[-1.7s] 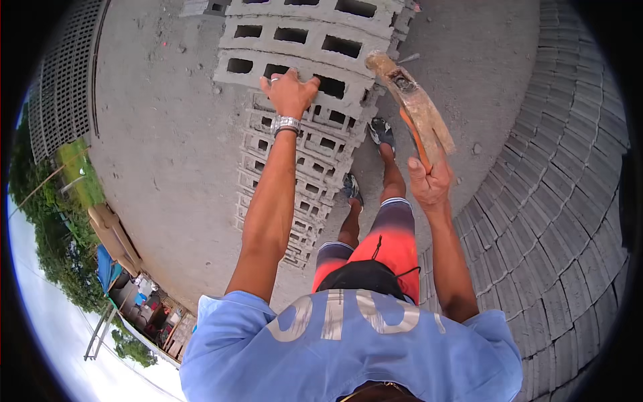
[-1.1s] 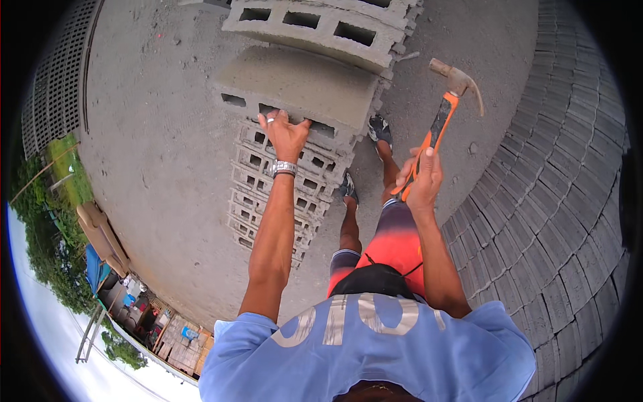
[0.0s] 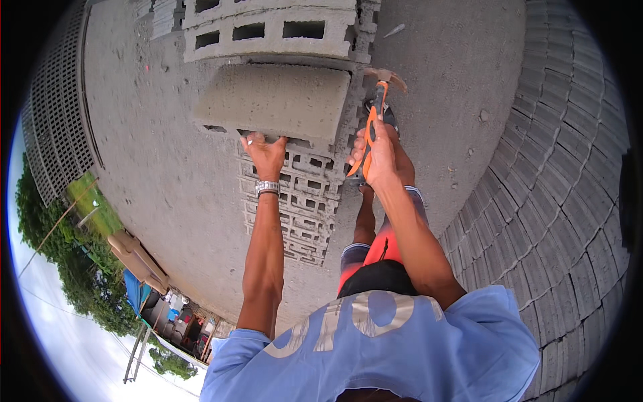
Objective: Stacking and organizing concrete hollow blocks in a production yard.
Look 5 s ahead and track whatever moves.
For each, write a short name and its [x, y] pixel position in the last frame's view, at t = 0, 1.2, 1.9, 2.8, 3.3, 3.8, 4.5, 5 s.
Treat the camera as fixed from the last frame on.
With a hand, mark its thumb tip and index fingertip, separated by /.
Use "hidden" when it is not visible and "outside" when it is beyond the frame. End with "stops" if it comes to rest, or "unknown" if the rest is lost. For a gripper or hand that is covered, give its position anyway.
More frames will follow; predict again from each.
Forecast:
orange-handled claw hammer: [374, 116] outside outside stops
gray concrete hollow block: [273, 105] [256, 83] [262, 84] [326, 176] [331, 164] [343, 174] [375, 275] [398, 319]
left hand: [287, 134]/[270, 133] [288, 82]/[266, 81] [209, 82]/[196, 87] [286, 203]/[284, 218] [271, 192]/[289, 187] [284, 190]/[294, 181] [307, 241]/[317, 230] [379, 285]/[386, 278]
right hand: [388, 118]/[367, 134] [318, 4]/outside [318, 89]/[336, 92] [377, 135]/[392, 124] [378, 130]/[396, 122] [389, 160]/[407, 152] [423, 307]/[431, 301] [402, 344]/[404, 339]

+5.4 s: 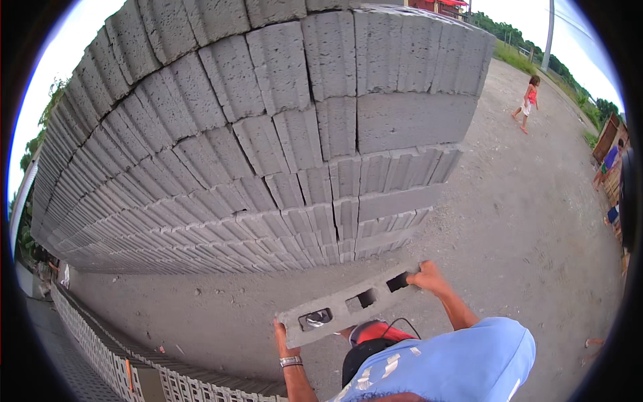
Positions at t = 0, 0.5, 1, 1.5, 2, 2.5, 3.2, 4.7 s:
gray concrete hollow block: [352, 304] [443, 281] [513, 244] [509, 174] [494, 60] [464, 12] outside outside
left hand: [272, 320]/[285, 315] [380, 281]/[385, 285] [490, 207]/[485, 222] [497, 130]/[487, 139] [496, 13]/[476, 13] outside outside outside
right hand: [408, 278]/[412, 274] [490, 271]/[488, 270] [541, 259]/[541, 260] [539, 198]/[535, 200] [528, 91]/[519, 91] [506, 20]/[492, 19] outside outside

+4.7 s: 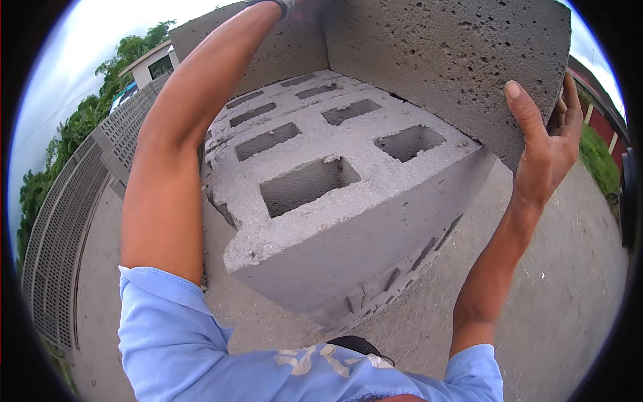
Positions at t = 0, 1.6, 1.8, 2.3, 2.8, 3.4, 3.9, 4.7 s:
gray concrete hollow block: [452, 65] [525, 89] [525, 89] [525, 89] [439, 56] [445, 65] [451, 70] [425, 37]
left hand: outside [214, 373]/[215, 380] [243, 378]/[245, 384] [239, 347]/[241, 351] [222, 321]/[227, 322] [173, 285]/[178, 280] [188, 103]/[198, 75] [197, 317]/[200, 317]
right hand: [514, 88]/[560, 80] [355, 326]/[359, 326] [348, 340]/[353, 342] [423, 295]/[428, 294] [508, 79]/[562, 70] [513, 73]/[555, 66] [510, 66]/[555, 56] [492, 301]/[489, 297]

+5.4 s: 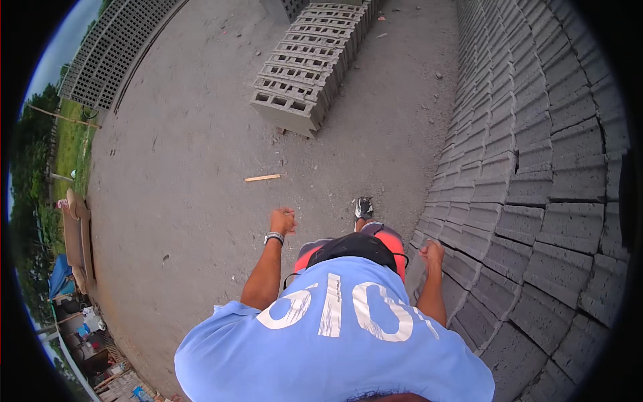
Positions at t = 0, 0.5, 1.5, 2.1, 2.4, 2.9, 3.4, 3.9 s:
gray concrete hollow block: outside outside outside outside outside outside outside [330, 6]
left hand: [293, 210]/[294, 215] [302, 162]/[304, 165] outside outside outside outside outside/[331, 1] [331, 7]/[323, 8]
right hand: [425, 239]/[423, 242] [403, 105]/[403, 107] outside outside outside outside outside [375, 1]/[366, 2]

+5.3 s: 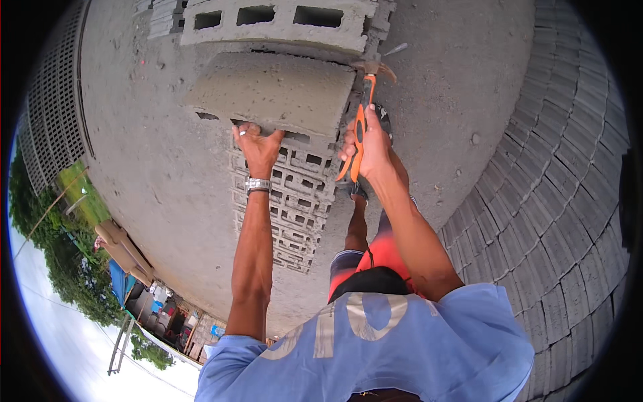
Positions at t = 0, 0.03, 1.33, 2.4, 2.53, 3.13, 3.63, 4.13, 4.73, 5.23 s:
orange-handled claw hammer: [363, 116] [363, 115] outside stops
gray concrete hollow block: [271, 95] [273, 96] [258, 72] [315, 173] [321, 178] [327, 157] [333, 228] [310, 329] [318, 352] [340, 363]
left hand: [280, 130]/[263, 133] [280, 130]/[263, 134] [276, 68]/[255, 68] [264, 199]/[258, 210] [273, 200]/[267, 211] [273, 187]/[269, 194] [310, 247]/[313, 245] [328, 333]/[333, 330] [343, 354]/[350, 350] [359, 362]/[363, 358]
right hand: [389, 110]/[363, 125] [384, 107]/[358, 124] [354, 33]/[376, 21] [376, 147]/[393, 142] [383, 152]/[399, 149] unknown

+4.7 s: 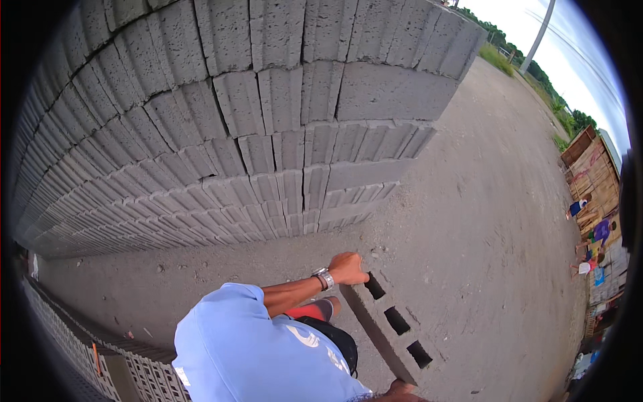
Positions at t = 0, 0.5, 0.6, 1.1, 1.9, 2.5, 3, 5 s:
gray concrete hollow block: [390, 324] [445, 234] [454, 224] [469, 180] [410, 2] outside outside outside
left hand: [364, 278]/[354, 269] [416, 202]/[402, 203] [425, 195]/[412, 196] [463, 146]/[456, 147] outside outside outside [417, 310]/[419, 307]

